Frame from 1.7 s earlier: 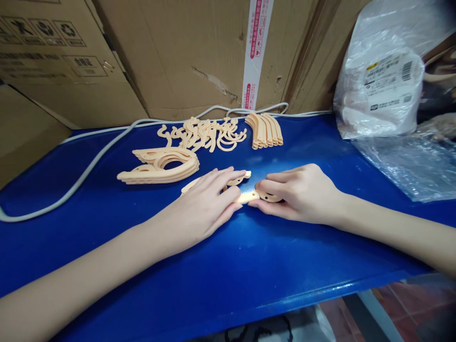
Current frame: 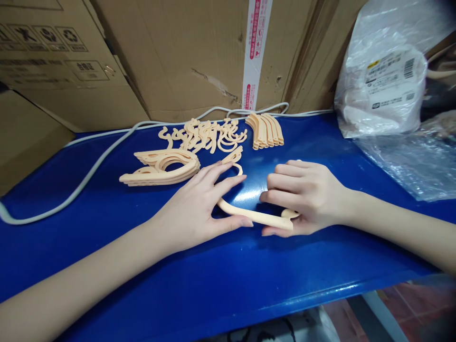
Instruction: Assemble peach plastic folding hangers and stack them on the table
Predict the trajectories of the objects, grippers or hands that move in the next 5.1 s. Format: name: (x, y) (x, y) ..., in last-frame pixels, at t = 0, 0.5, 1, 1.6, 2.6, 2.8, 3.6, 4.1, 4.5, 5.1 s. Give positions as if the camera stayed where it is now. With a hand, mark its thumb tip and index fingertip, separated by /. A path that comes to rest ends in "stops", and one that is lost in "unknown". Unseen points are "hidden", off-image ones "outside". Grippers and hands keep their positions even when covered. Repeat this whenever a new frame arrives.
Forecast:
peach plastic folding hanger: (242, 207) (244, 204) (247, 205) (248, 208) (255, 196) (254, 195) (247, 200) (246, 201) (239, 181) (238, 182)
left hand: (252, 223)/(246, 178) (248, 212)/(236, 181) (239, 200)/(242, 188) (241, 199)/(241, 176) (223, 188)/(239, 176) (227, 189)/(241, 175) (243, 219)/(244, 177) (244, 221)/(244, 176) (236, 199)/(237, 160) (236, 201)/(236, 159)
right hand: (260, 232)/(271, 205) (265, 222)/(275, 197) (266, 226)/(277, 197) (266, 230)/(270, 222) (274, 176)/(265, 180) (272, 177)/(264, 176) (267, 242)/(237, 183) (264, 183)/(258, 173) (265, 175)/(284, 186) (262, 180)/(273, 188)

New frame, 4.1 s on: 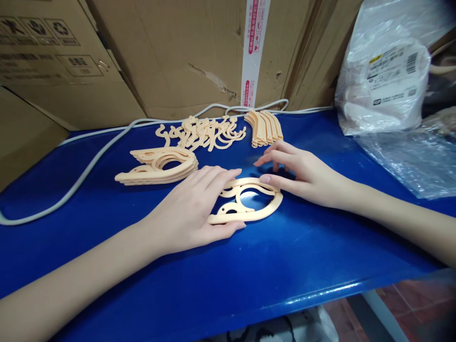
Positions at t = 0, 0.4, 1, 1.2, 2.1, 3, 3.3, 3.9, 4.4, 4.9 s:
peach plastic folding hanger: (244, 200) (237, 180) (236, 180) (236, 181) (188, 125) (154, 159) stops
left hand: (241, 220)/(241, 174) (233, 198)/(234, 158) (234, 200)/(233, 157) (233, 200)/(236, 158) (188, 157)/(175, 94) (148, 169)/(149, 132) (148, 171)/(151, 133) (150, 171)/(154, 135) (137, 179)/(138, 134) (136, 177)/(137, 136)
right hand: (262, 181)/(256, 171) (263, 173)/(283, 184) (260, 179)/(272, 187) (259, 179)/(272, 186) (266, 171)/(255, 167) (255, 192)/(242, 174) stops

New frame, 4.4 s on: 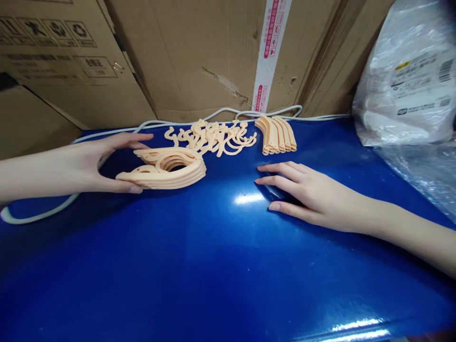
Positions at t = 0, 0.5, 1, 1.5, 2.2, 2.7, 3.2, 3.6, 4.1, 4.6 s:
left hand: (144, 186)/(147, 137) (143, 184)/(146, 139) (138, 160)/(142, 138) (153, 156)/(149, 143) (138, 144)/(138, 130) unknown
right hand: (271, 208)/(257, 185) (272, 209)/(257, 185) (272, 208)/(258, 185) (272, 208)/(258, 185) (273, 209)/(258, 185) (272, 209)/(257, 186) (273, 209)/(257, 186) (272, 209)/(256, 182) (306, 123)/(300, 124) (259, 124)/(276, 109)

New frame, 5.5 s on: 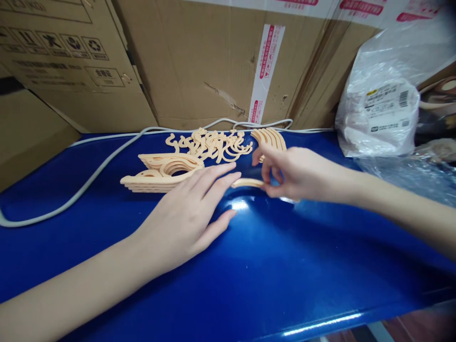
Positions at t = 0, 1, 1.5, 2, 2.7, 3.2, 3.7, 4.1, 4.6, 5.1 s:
curved peach hanger arm: (261, 184) (260, 207) (260, 210) (258, 210) (260, 213) (259, 212) (259, 213) (258, 213) stops
curved peach hanger arm: (281, 141) (281, 142) (284, 143) (284, 155) (260, 203) (258, 204) (258, 204) (257, 205) (256, 202) (254, 201)
left hand: (233, 209)/(241, 180) (236, 209)/(230, 212) (238, 212)/(231, 212) (235, 213)/(235, 198) (236, 212)/(230, 209) (235, 212)/(231, 208) (235, 212)/(229, 210) (235, 214)/(226, 210) (235, 211)/(229, 210) (231, 211)/(225, 211)
right hand: (267, 186)/(254, 168) (279, 140)/(287, 137) (278, 142)/(283, 138) (283, 158)/(279, 145) (263, 167)/(271, 166) (254, 139)/(267, 126) (258, 129)/(271, 117) (273, 228)/(258, 197) (271, 219)/(261, 205) (236, 154)/(235, 152)

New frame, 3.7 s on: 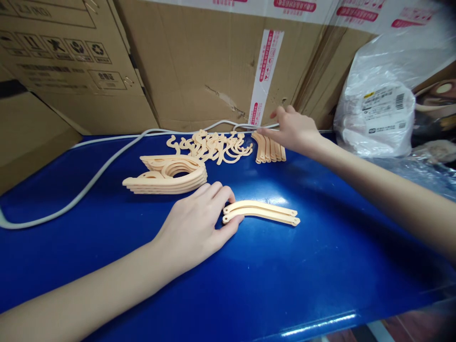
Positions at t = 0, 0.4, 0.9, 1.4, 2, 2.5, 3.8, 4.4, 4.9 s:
peach plastic hanger hook: hidden hidden hidden (233, 154) (235, 151) (226, 155) (269, 186) stops
left hand: (237, 213)/(231, 210) (237, 215)/(229, 211) (238, 211)/(231, 211) (233, 211)/(227, 212) (229, 215)/(221, 214) (229, 215)/(221, 214) (239, 214)/(233, 211) stops
right hand: (259, 131)/(271, 119) (275, 229)/(260, 198) (273, 220)/(262, 206) (238, 156)/(236, 153) (230, 148)/(235, 148) (225, 163)/(226, 164) (285, 199)/(284, 200) (281, 197)/(281, 200) (282, 198)/(278, 200)

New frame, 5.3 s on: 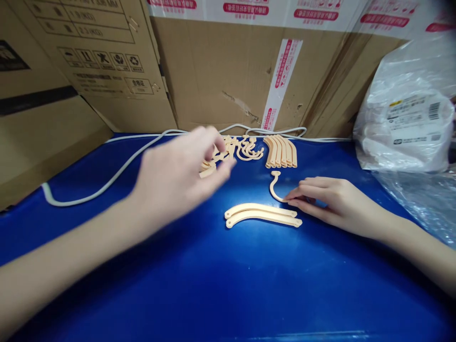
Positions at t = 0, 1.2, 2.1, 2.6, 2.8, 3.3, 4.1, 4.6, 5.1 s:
small peach hanger clip piece: hidden hidden (235, 106) (276, 174) (267, 179) (260, 180) (254, 181) stops
right hand: (294, 203)/(286, 204) (299, 201)/(292, 203) (298, 203)/(291, 203) (301, 202)/(294, 203) (301, 202)/(294, 203) (299, 202)/(292, 203) (281, 211)/(264, 184) (280, 214)/(264, 187) (281, 217)/(266, 191)

